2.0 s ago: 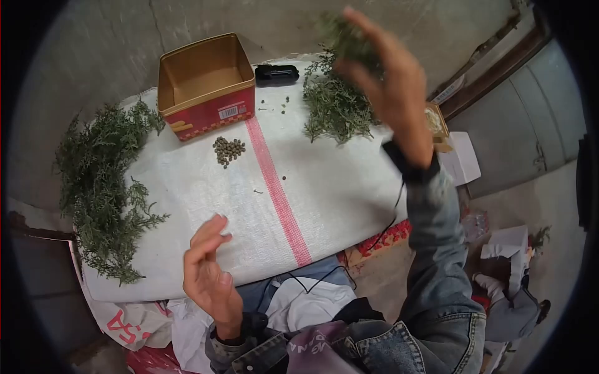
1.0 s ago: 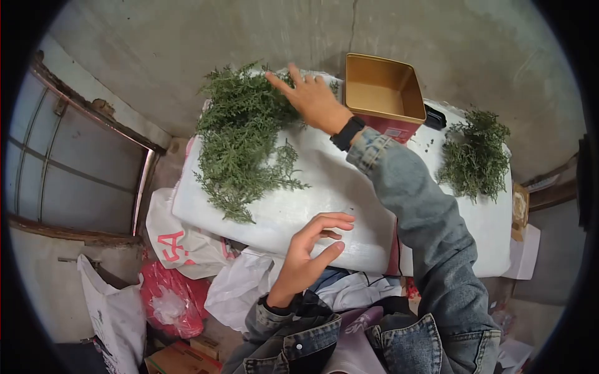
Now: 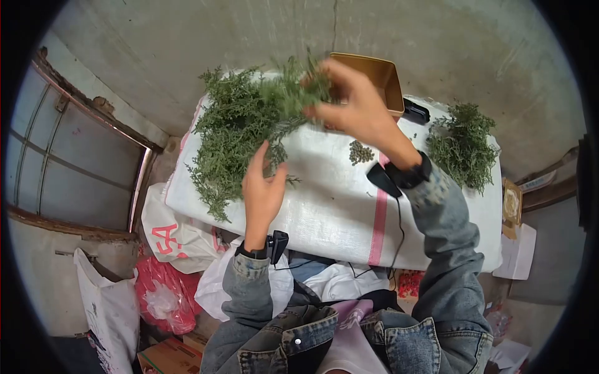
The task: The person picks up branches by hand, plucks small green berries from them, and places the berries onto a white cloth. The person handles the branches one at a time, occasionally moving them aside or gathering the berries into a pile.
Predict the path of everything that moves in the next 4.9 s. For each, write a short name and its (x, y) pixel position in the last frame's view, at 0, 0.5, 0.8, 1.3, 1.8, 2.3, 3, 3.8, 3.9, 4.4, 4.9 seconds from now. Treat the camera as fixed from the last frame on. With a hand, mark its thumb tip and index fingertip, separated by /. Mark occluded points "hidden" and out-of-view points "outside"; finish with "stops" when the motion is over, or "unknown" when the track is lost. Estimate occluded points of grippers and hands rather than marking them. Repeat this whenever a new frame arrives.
long green sprig: (285, 93) (328, 160) stops
green sprig bundle: (309, 89) (359, 197) (382, 189) (402, 203) (386, 214) (359, 231) (349, 229) (349, 235) (353, 237) (354, 243) (359, 244)
small green sprig: hidden hidden hidden (401, 230) (386, 236) (394, 231) (408, 222) stops
green sprig: hidden hidden (339, 208) (315, 205) (308, 214) stops
left hand: (289, 171)/(266, 141) (319, 203)/(311, 173) (325, 216)/(330, 203) (308, 211)/(309, 200) (333, 234)/(335, 211) (346, 242)/(352, 220) (348, 238)/(361, 222) (353, 218)/(360, 219) (355, 217)/(362, 219) (357, 229)/(361, 226) (371, 237)/(370, 234)
right hand: (315, 111)/(310, 85) (355, 208)/(349, 187) (371, 204)/(370, 189) (404, 215)/(407, 205) (389, 221)/(395, 213) (380, 250)/(381, 227) (391, 163)/(391, 159) (419, 165)/(422, 161) (429, 187)/(431, 184) (390, 231)/(388, 227) (378, 241)/(379, 230)

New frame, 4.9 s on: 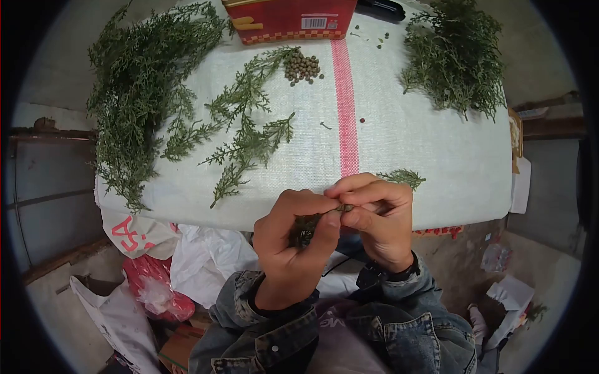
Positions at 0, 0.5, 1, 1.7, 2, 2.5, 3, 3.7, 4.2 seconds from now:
green sprig bundle: (306, 229) (299, 234) (304, 238) (306, 225) (314, 227) (298, 225) (289, 224) (289, 221) (291, 214)
small green berry: (347, 208) (335, 214) (338, 218) (340, 210) (347, 211) (334, 210) (321, 216) stops
left hand: (329, 212)/(325, 205) (324, 219)/(318, 209) (326, 222)/(323, 217) (335, 217)/(336, 209) (339, 220)/(338, 211) (324, 212)/(320, 202) (310, 218)/(304, 204) (313, 216)/(306, 203) (310, 208)/(303, 195)
right hand: (344, 219)/(344, 197) (332, 227)/(341, 211) (334, 229)/(346, 215) (346, 217)/(346, 202) (350, 218)/(352, 200) (338, 213)/(339, 198) (327, 220)/(328, 207) (324, 218)/(325, 200) (352, 221)/(354, 202)

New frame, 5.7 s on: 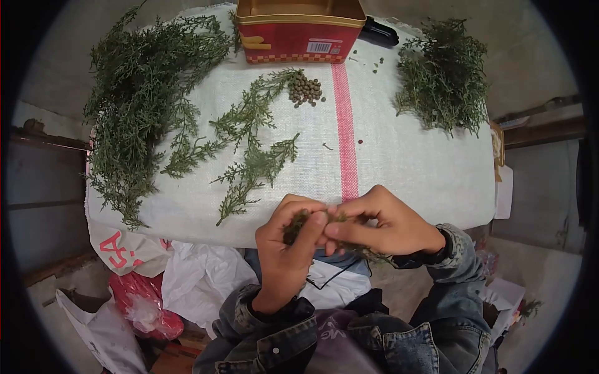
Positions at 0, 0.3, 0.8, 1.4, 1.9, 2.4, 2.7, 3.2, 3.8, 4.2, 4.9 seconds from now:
green sprig bundle: (298, 226) (280, 225) (273, 230) (274, 238) (275, 239) (278, 239) (280, 235) (280, 230) (281, 228) (282, 230) (294, 230)
small green sprig: (360, 241) (309, 232) (300, 253) (300, 251) hidden hidden hidden hidden hidden hidden hidden
small green berry: hidden hidden (323, 93) (316, 194) (304, 214) (303, 219) (307, 207) (306, 212) (306, 215) (307, 216) (318, 216)
left hand: (318, 217)/(324, 211) (281, 209)/(295, 216) (281, 214)/(294, 218) (290, 218)/(292, 215) (298, 221)/(289, 216) (300, 222)/(292, 219) (301, 216)/(295, 213) (300, 216)/(294, 210) (301, 215)/(297, 212) (301, 217)/(300, 215) (313, 216)/(311, 213)
right hand: (334, 232)/(327, 238) (345, 124)/(344, 110) (335, 98)/(337, 90) (324, 195)/(318, 187) (313, 216)/(303, 201) (317, 216)/(307, 206) (317, 210)/(308, 200) (316, 217)/(308, 204) (314, 217)/(308, 206) (314, 220)/(307, 208) (323, 221)/(319, 209)

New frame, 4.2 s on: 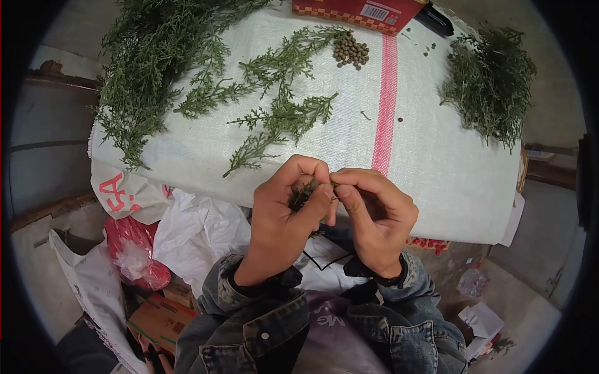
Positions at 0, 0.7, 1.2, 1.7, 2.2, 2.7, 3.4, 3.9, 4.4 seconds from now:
green sprig bundle: (302, 195) (315, 198) (313, 195) (264, 195) (257, 206) (243, 200) (284, 228) (315, 232) (310, 231)
green sprig: (301, 113) (301, 113) (301, 113) (290, 114) (350, 162) (361, 180) (351, 228) (337, 268) (318, 273)
small green berry: (334, 185) (346, 188) (342, 184) hidden hidden hidden hidden hidden hidden
left hand: (327, 184)/(327, 182) (341, 187)/(339, 183) (336, 183)/(333, 179) (284, 179)/(283, 145) (291, 198)/(278, 149) (276, 164)/(259, 164) (328, 210)/(324, 185) (351, 229)/(347, 213) (343, 226)/(347, 213)
right hand: (342, 191)/(337, 176) (351, 195)/(349, 180) (347, 191)/(346, 175) (324, 132)/(323, 106) (362, 190)/(359, 169) (354, 211)/(338, 180) (334, 260)/(327, 226) (401, 129)/(395, 110) (370, 70)/(371, 65)

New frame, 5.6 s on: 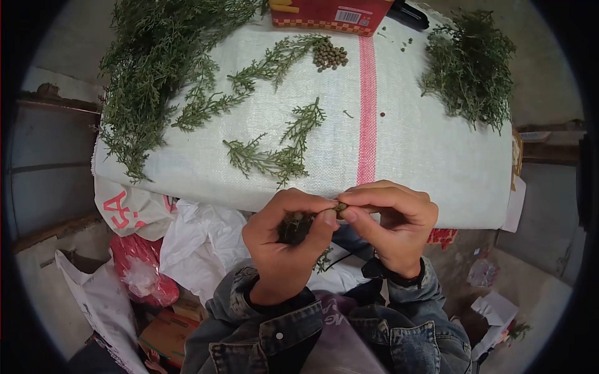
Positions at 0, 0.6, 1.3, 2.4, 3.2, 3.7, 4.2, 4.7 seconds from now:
green sprig bundle: (297, 228) (295, 223) (286, 216) (240, 202) (276, 215) (259, 199) (241, 202) (239, 213)
green sprig: (320, 254) (313, 250) (305, 246) hidden hidden hidden hidden hidden
green sprig: (303, 123) (303, 123) (303, 123) (304, 119) (332, 241) (290, 232) (267, 229) (262, 256)
small green berry: (341, 208) (338, 206) (332, 199) hidden hidden hidden hidden hidden
left hand: (329, 213)/(323, 205) (330, 210)/(323, 204) (321, 202)/(317, 194) (267, 191)/(260, 153) (309, 202)/(312, 181) (277, 194)/(286, 193) (240, 182)/(250, 190) (246, 187)/(255, 193)
right hand: (345, 214)/(346, 195) (346, 214)/(349, 197) (339, 203)/(339, 189) (326, 173)/(297, 146) (335, 215)/(339, 206) (309, 216)/(306, 202) (330, 67)/(324, 60) (323, 68)/(324, 61)

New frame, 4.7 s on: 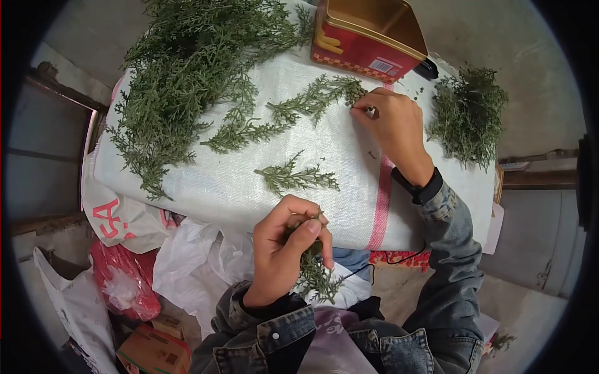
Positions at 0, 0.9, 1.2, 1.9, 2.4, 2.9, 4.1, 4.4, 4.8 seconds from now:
green sprig bundle: (304, 243) (312, 249) (329, 259) (349, 260) (352, 263) (353, 261) (392, 222) (391, 235) (360, 238)
green sprig: (318, 280) (336, 280) (352, 283) (369, 282) (373, 284) (374, 280) (414, 246) hidden hidden
small green berry: (353, 108) (371, 175) (361, 229) (372, 234) (374, 239) (374, 237) hidden hidden hidden
left hand: (314, 220)/(319, 225) (327, 223)/(330, 220) (345, 229)/(346, 229) (364, 237)/(361, 237) (360, 238)/(362, 239) (363, 234)/(361, 235) (401, 212)/(401, 207) (406, 218)/(405, 215) (380, 226)/(381, 222)
right hand: (361, 113)/(362, 107) (382, 178)/(372, 166) (367, 231)/(358, 217) (378, 238)/(371, 226) (379, 244)/(372, 231) (379, 243)/(373, 228) (409, 214)/(405, 202) (405, 222)/(403, 206) (382, 228)/(383, 210)

